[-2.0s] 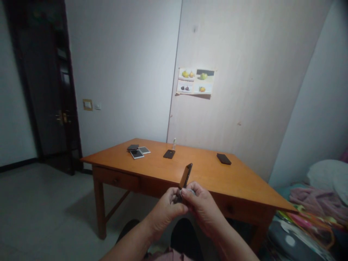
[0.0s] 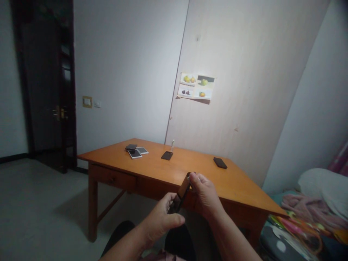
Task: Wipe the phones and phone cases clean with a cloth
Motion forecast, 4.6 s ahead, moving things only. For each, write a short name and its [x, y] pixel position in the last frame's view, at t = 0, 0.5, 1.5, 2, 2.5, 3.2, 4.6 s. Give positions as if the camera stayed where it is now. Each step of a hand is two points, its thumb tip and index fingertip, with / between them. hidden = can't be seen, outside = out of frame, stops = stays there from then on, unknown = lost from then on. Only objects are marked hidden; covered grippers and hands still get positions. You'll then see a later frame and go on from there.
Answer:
black smartphone: [181, 193] [182, 189] [183, 186] [182, 191] [182, 184] [178, 200] [180, 194]
small white cloth: [190, 179] [180, 192] [181, 201] [184, 194] [185, 199] [184, 191] hidden
right hand: [191, 176]/[193, 187] [186, 181]/[190, 193] [179, 186]/[187, 197] [184, 182]/[191, 194] [178, 198]/[180, 195] [190, 179]/[187, 176] unknown

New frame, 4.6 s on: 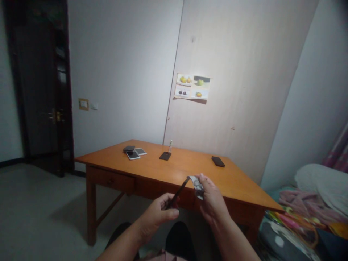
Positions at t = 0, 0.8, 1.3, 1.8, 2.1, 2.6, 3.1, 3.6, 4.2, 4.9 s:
black smartphone: [177, 194] [183, 200] [171, 195] [169, 191] [164, 187] [166, 188] [170, 195] [170, 196] [167, 193] [163, 194]
small white cloth: hidden [191, 172] [189, 192] [178, 193] [175, 188] [169, 190] [170, 186] [172, 175] [169, 185] [165, 185]
left hand: [179, 214]/[181, 203] [177, 212]/[184, 214] [163, 191]/[180, 201] [161, 188]/[175, 196] [155, 182]/[172, 189] [161, 184]/[172, 189] [165, 187]/[178, 194] [164, 189]/[177, 197] [158, 183]/[173, 191] [156, 184]/[170, 191]

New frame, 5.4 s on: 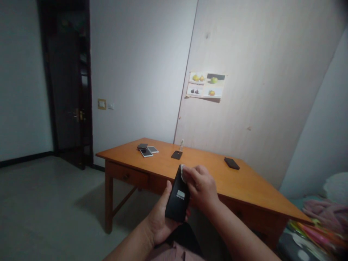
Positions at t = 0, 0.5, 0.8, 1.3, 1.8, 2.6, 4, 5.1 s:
small white cloth: [183, 173] [184, 181] [188, 174] [190, 183] [197, 183] [193, 195] [215, 179] [188, 191]
left hand: [172, 184]/[186, 193] [171, 183]/[185, 192] [172, 182]/[188, 193] [183, 191]/[188, 201] [181, 200]/[174, 187] [182, 199]/[174, 182] [180, 200]/[173, 183] [182, 202]/[177, 186]
right hand: [185, 180]/[180, 174] [187, 185]/[183, 180] [190, 179]/[187, 177] [191, 179]/[190, 183] [197, 178]/[198, 180] [195, 180]/[189, 186] [210, 177]/[211, 179] [191, 191]/[189, 186]

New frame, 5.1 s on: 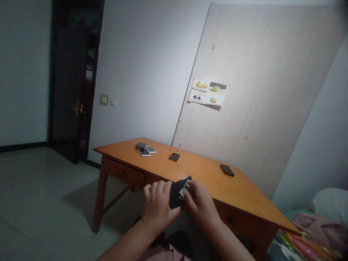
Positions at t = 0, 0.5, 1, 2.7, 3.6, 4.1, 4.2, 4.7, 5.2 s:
black smartphone: [175, 194] [176, 195] [176, 195] [181, 199] [182, 204] [184, 203] [184, 190] [165, 201] [168, 206]
small white cloth: [184, 191] [183, 195] [190, 188] hidden [195, 193] [198, 194] [200, 191] [177, 197] [175, 196]
left hand: [177, 202]/[173, 186] [178, 203]/[173, 187] [176, 203]/[173, 187] [182, 214]/[180, 191] [182, 217]/[181, 194] [181, 221]/[181, 188] [178, 198]/[170, 172] [153, 173]/[164, 174] [159, 177]/[169, 180]
right hand: [187, 192]/[185, 187] [187, 193]/[186, 193] [191, 187]/[190, 188] unknown

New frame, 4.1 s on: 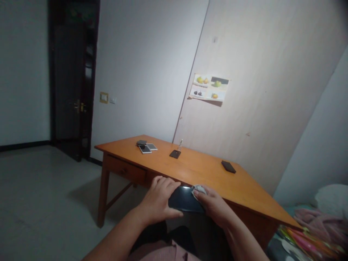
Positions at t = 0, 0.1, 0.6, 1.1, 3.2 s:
black smartphone: [184, 199] [184, 187] [165, 197] [168, 202] [166, 198]
small white cloth: [198, 191] [200, 187] [177, 194] [176, 192] hidden
left hand: [181, 216]/[181, 185] [179, 194]/[170, 168] [153, 170]/[164, 171] [159, 173]/[169, 177] [160, 174]/[173, 182]
right hand: [196, 192]/[195, 194] [196, 185]/[195, 188] [173, 191]/[174, 198] [171, 190]/[171, 189] unknown

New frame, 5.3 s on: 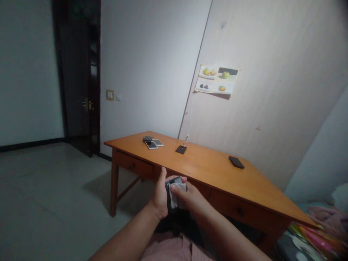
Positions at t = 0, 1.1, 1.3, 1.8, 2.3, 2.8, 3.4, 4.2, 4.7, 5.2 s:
black smartphone: [175, 197] [173, 195] [176, 199] [173, 194] [170, 194] [170, 194] [175, 196] [189, 182] [189, 191] [186, 192]
small white cloth: hidden [182, 197] [183, 189] [183, 191] [180, 202] [181, 207] [183, 200] [195, 180] [203, 181] hidden
left hand: [164, 167]/[181, 177] [164, 166]/[181, 176] [167, 167]/[184, 177] [162, 164]/[180, 173] [157, 163]/[175, 173] [156, 163]/[173, 172] [158, 162]/[177, 170] [189, 201]/[188, 209] [184, 207]/[181, 215] [179, 206]/[175, 215]

